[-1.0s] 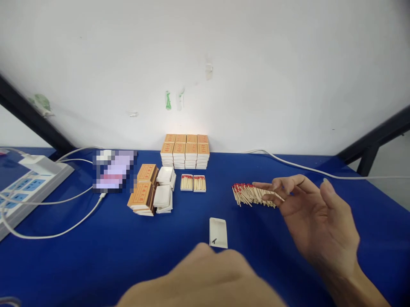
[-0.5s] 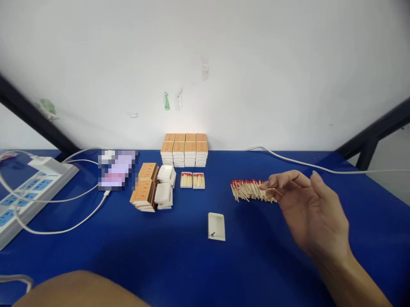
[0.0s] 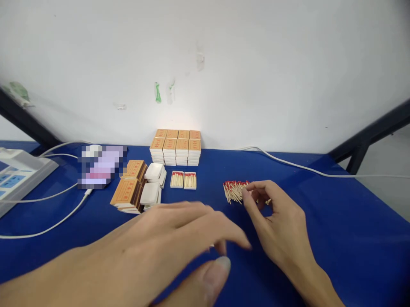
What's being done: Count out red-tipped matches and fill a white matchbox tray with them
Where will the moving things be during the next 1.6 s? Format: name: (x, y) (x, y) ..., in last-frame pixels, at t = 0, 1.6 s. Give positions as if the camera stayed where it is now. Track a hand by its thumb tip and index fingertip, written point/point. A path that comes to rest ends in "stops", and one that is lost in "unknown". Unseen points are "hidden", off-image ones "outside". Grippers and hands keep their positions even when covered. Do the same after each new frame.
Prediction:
left hand: (214, 259)/(230, 234) (187, 248)/(209, 241)
right hand: (247, 192)/(247, 195) (229, 199)/(234, 207)

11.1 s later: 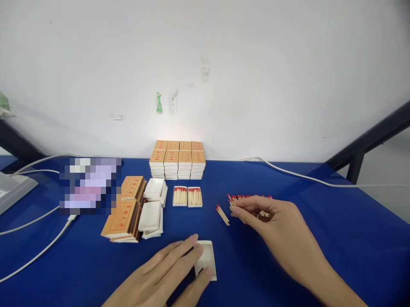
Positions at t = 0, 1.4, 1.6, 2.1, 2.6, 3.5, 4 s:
right hand: (233, 205)/(232, 206) (229, 205)/(228, 211) (229, 207)/(227, 213) (228, 204)/(228, 210) (239, 206)/(239, 208) (223, 200)/(228, 213) (220, 204)/(226, 211)

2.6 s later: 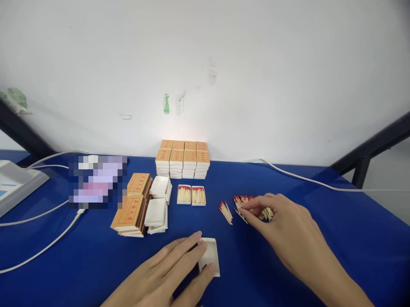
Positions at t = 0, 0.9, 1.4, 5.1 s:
right hand: (242, 206)/(242, 208) (226, 199)/(230, 212) (223, 203)/(229, 210) (256, 198)/(252, 195)

